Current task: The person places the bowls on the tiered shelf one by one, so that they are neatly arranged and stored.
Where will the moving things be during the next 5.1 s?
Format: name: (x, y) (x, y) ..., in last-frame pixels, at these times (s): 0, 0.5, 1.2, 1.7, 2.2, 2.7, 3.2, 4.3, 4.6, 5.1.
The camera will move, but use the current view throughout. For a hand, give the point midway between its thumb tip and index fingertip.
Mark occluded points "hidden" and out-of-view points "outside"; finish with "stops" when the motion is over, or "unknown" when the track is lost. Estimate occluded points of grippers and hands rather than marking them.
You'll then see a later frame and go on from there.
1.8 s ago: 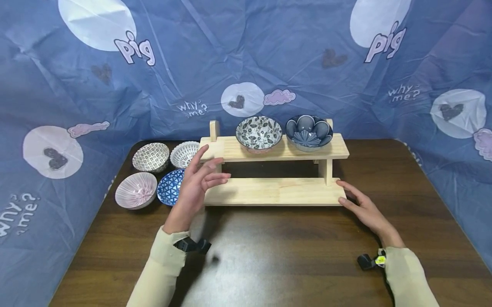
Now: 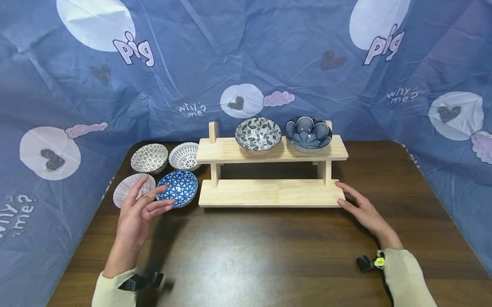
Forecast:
left hand: (153, 181) (135, 193) (126, 205) (123, 207) (123, 205) (126, 197) (126, 193) (125, 196) (123, 197) (119, 197)

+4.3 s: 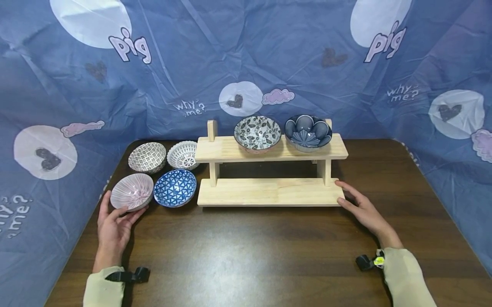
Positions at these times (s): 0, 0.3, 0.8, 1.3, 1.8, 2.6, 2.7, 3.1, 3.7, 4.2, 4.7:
pink striped bowl: (132, 192) (130, 193) (126, 193) (127, 191) (136, 187) (156, 181) (160, 179) (169, 176) (184, 167) (193, 160) (199, 153)
left hand: (123, 195) (121, 196) (116, 196) (117, 193) (125, 189) (142, 181) (145, 180) (153, 177) (167, 168) (175, 160) (182, 154)

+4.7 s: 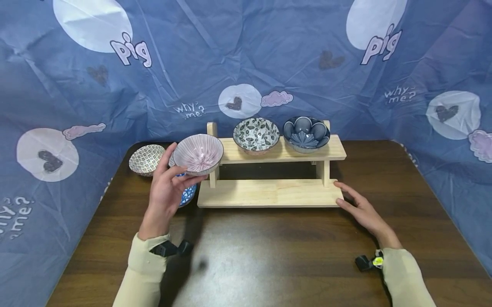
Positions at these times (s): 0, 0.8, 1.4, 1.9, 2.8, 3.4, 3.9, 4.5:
pink striped bowl: (198, 154) (205, 148) (207, 145) stops
left hand: (181, 156) (189, 148) (190, 145) (191, 144) (189, 143) (179, 145) (160, 155) (136, 173)

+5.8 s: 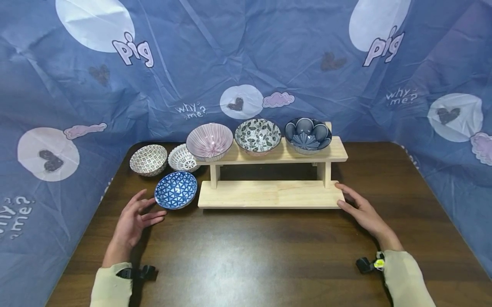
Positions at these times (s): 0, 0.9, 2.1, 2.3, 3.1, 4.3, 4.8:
blue triangle-patterned bowl: (176, 190) (176, 190) (177, 190) (177, 190) (171, 191) (184, 191) (193, 192)
left hand: (150, 192) (155, 188) (164, 188) (164, 188) (159, 188) (169, 186) (177, 187)

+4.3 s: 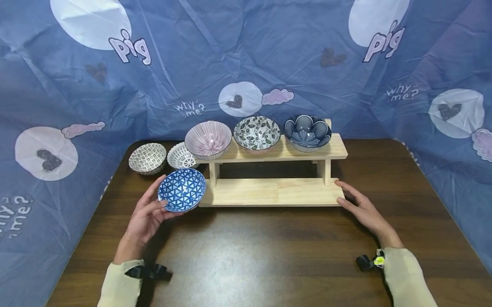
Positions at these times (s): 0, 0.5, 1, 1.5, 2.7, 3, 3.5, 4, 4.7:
blue triangle-patterned bowl: (182, 190) (190, 190) (199, 191) (211, 191) (248, 190) (255, 190) (267, 190) (278, 189) (290, 185)
left hand: (168, 185) (176, 185) (184, 186) (196, 185) (230, 185) (236, 184) (248, 184) (258, 184) (270, 181)

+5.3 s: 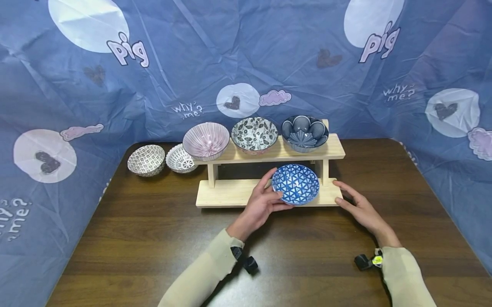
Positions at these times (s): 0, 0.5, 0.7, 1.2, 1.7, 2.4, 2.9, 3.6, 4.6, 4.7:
left hand: (275, 180) (278, 178) (280, 178) (278, 177) (266, 179) (245, 187) (217, 191) (172, 186) (142, 183) (142, 182)

